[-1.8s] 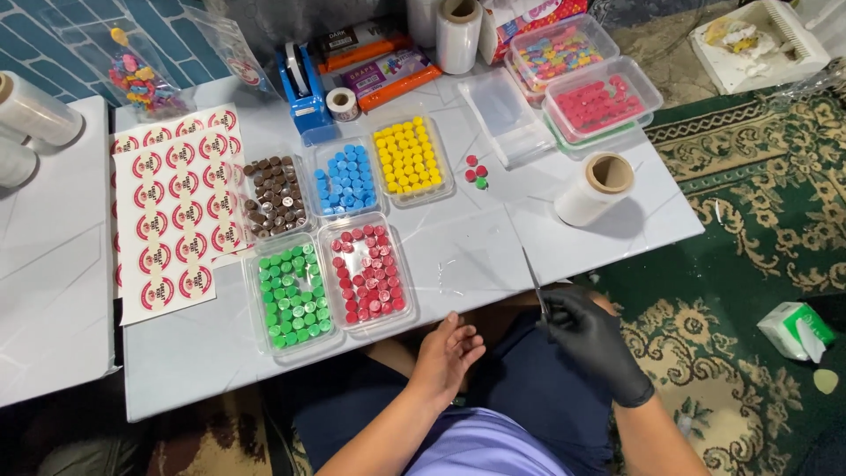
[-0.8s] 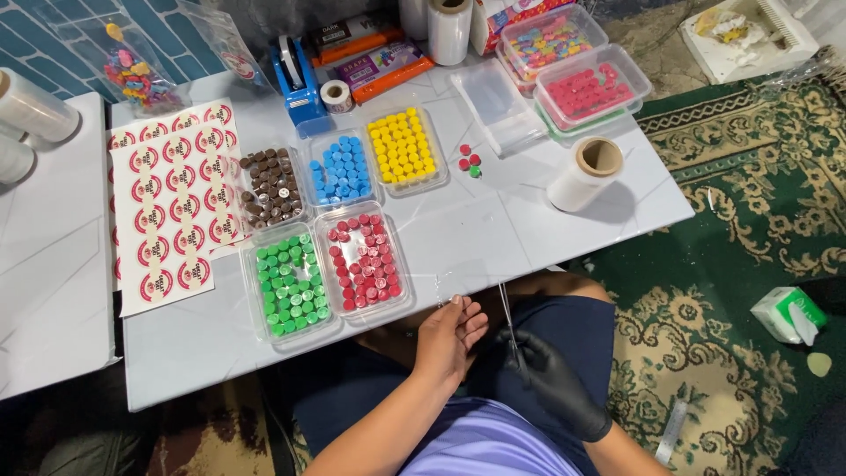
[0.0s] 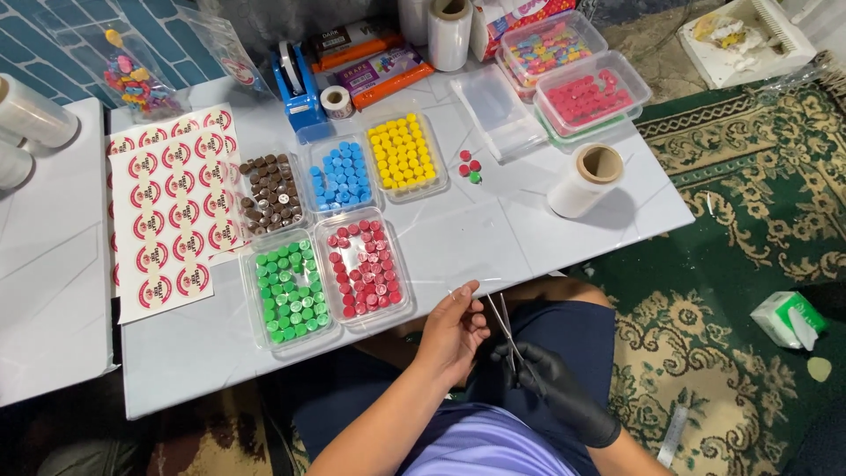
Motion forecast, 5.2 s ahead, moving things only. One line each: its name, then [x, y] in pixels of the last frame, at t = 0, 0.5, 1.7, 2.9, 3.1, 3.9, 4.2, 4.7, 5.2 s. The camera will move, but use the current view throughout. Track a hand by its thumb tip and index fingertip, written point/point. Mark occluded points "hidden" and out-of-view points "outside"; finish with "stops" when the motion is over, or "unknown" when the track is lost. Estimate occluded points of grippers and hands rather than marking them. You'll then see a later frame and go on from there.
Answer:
black-handled scissors: [510, 340] [502, 320] [524, 233] stops
piece of clear plastic film: [468, 280] [463, 273] [445, 317] [432, 332] [446, 317] [472, 262] [471, 277] [462, 312] [447, 327]
left hand: [468, 289]/[476, 284] [461, 278]/[471, 275] [410, 323]/[413, 345] [430, 336]/[412, 330] [436, 323]/[420, 308] [459, 286]/[440, 273] [447, 294]/[425, 276] [431, 309]/[405, 290] [434, 324]/[414, 294]
right hand: [517, 373]/[496, 351] [502, 349]/[487, 327] [531, 266]/[543, 253] [454, 301]/[450, 309] [473, 292]/[469, 296] [500, 262]/[501, 241] [498, 280]/[499, 259] [487, 314]/[489, 289] [467, 316]/[449, 279]

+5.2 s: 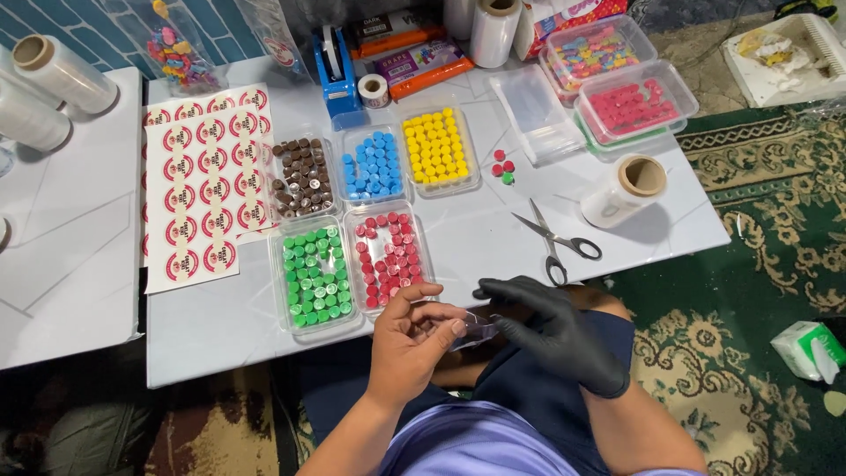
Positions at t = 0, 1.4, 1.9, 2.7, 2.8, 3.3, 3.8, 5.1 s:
right hand: [495, 320]/[480, 282] [475, 328]/[470, 304] [479, 327]/[473, 304] [497, 308]/[484, 286] [488, 310]/[474, 292] [480, 310]/[472, 314] [478, 309]/[473, 319] [469, 320]/[469, 318]

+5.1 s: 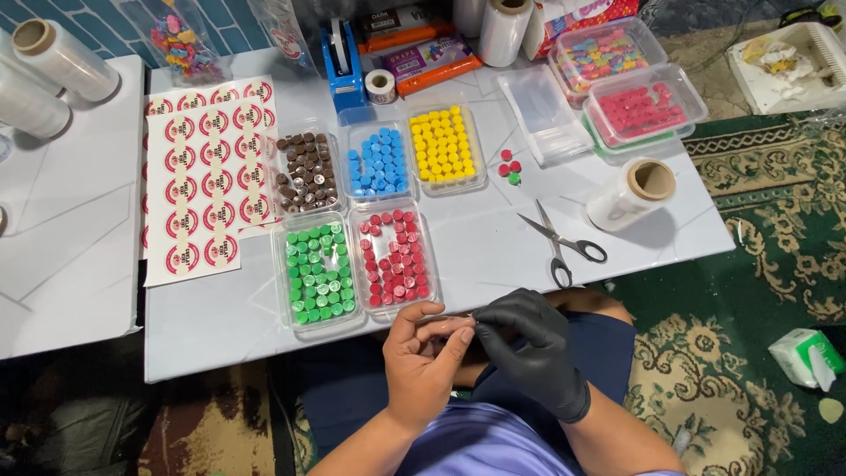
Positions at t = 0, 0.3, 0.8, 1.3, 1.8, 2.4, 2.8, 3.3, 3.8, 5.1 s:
left hand: [466, 333]/[444, 308] [470, 335]/[442, 306] [467, 329]/[447, 305] [469, 329]/[450, 311] [474, 333]/[456, 316] [458, 322]/[443, 310] [455, 324]/[442, 310] [459, 324]/[446, 312] [469, 321]/[454, 313] [450, 308]/[439, 302]
right hand: [476, 321]/[477, 319] [481, 322]/[479, 322] [491, 315]/[488, 323] [483, 320]/[481, 318] [482, 316]/[485, 323] [495, 305]/[494, 314] [475, 316]/[475, 314] [472, 317]/[472, 315] [484, 308]/[483, 315] [483, 315]/[479, 293]

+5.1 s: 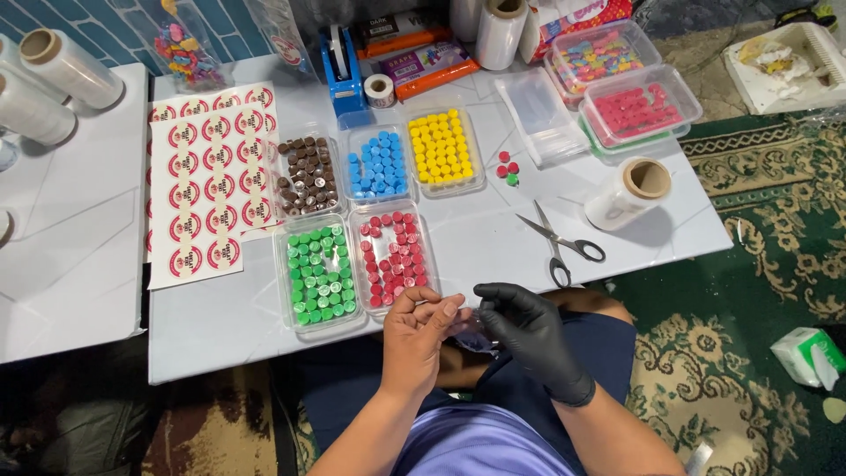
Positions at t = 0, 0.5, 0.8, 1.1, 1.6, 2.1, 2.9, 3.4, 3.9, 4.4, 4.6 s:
piece of clear plastic film: [473, 327] [469, 328] [479, 333] [491, 316] [493, 303] [499, 307] [495, 302] [493, 318] [369, 319] [276, 194] [260, 163]
left hand: [450, 306]/[439, 301] [457, 308]/[445, 301] [466, 310]/[453, 303] [486, 324]/[463, 295] [476, 318]/[462, 319] [503, 329]/[486, 320] [501, 330]/[497, 330] [478, 317]/[478, 305] [350, 309]/[346, 291] [275, 210]/[274, 196] [257, 179]/[255, 167]
right hand: [483, 313]/[478, 292] [490, 308]/[482, 274] [488, 309]/[485, 284] [499, 285]/[502, 262] [498, 282]/[497, 259] [501, 294]/[491, 273] [494, 282]/[483, 261] [491, 289]/[484, 267] [521, 250]/[513, 236] [454, 254]/[450, 238] [454, 252]/[448, 238]

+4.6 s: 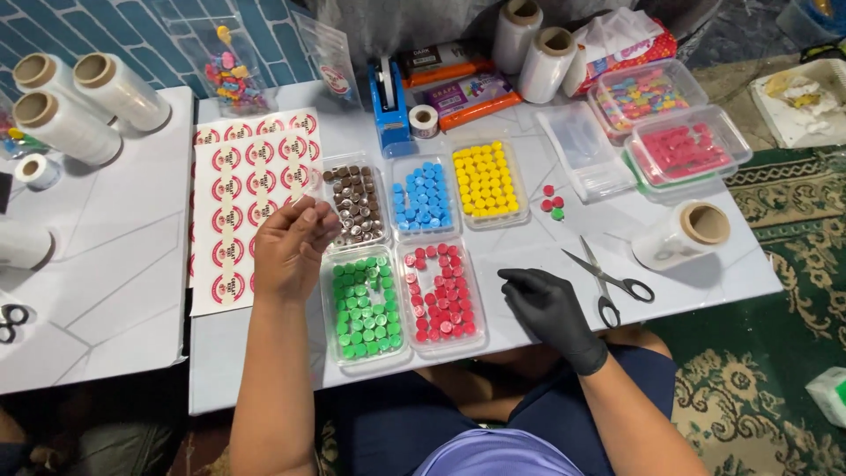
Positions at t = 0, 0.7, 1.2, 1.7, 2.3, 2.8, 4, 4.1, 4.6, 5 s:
piece of clear plastic film: [315, 196] [323, 217] [349, 226] [453, 311] [484, 343] [489, 349] [491, 342] [491, 342] [487, 348] [483, 348]
round green candy: hidden hidden [455, 278] [494, 303] [489, 334] [491, 337] [486, 336] [484, 337] [480, 339] [476, 339]
left hand: [311, 212]/[309, 200] [318, 223]/[317, 213] [345, 228]/[343, 216] [445, 315]/[444, 298] [484, 342]/[480, 318] [490, 352]/[484, 325] [486, 348]/[480, 335] [483, 346]/[479, 333] [483, 351]/[473, 334] [480, 349]/[467, 325]
right hand: [505, 290]/[498, 275] [377, 282]/[386, 287] [457, 283]/[451, 277] [499, 305]/[493, 294] [501, 342]/[492, 326] [498, 342]/[491, 330] [497, 343]/[499, 316] [496, 345]/[498, 315] [496, 340]/[494, 316] [493, 343]/[492, 320]

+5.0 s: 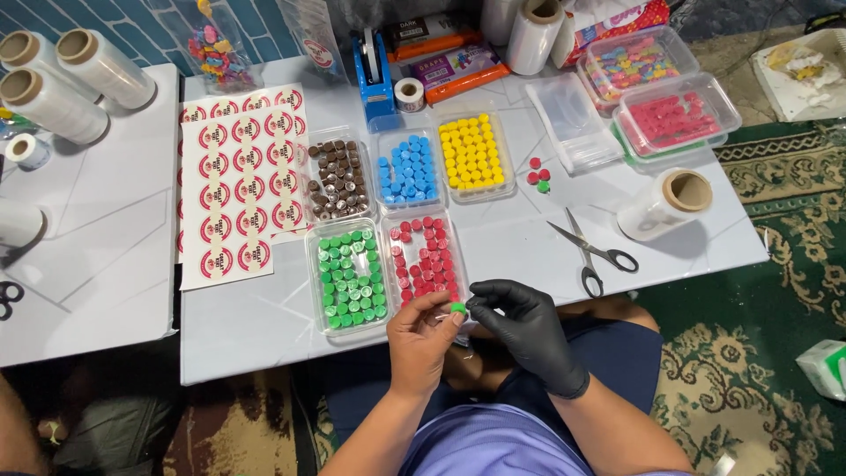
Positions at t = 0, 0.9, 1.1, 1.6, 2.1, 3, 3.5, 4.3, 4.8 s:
piece of clear plastic film: [464, 316] [469, 329] [471, 327] [472, 330] [468, 330] [454, 337] [453, 318] [472, 321] [472, 327]
round green candy: [457, 308] [467, 325] [468, 323] [469, 326] [466, 320] [458, 317] [454, 302] [468, 315] [467, 320]
left hand: [461, 317]/[449, 294] [472, 332]/[449, 295] [471, 331]/[448, 296] [472, 333]/[449, 296] [467, 326]/[464, 307] [461, 325]/[454, 306] [453, 307]/[440, 294] [472, 323]/[455, 314] [468, 326]/[458, 331]
right hand: [474, 311]/[474, 290] [473, 314]/[457, 291] [480, 304]/[462, 289] [471, 313]/[460, 296] [477, 313]/[470, 297] [473, 332]/[475, 314] [491, 310]/[492, 281] [489, 314]/[486, 322] [489, 335]/[483, 329]

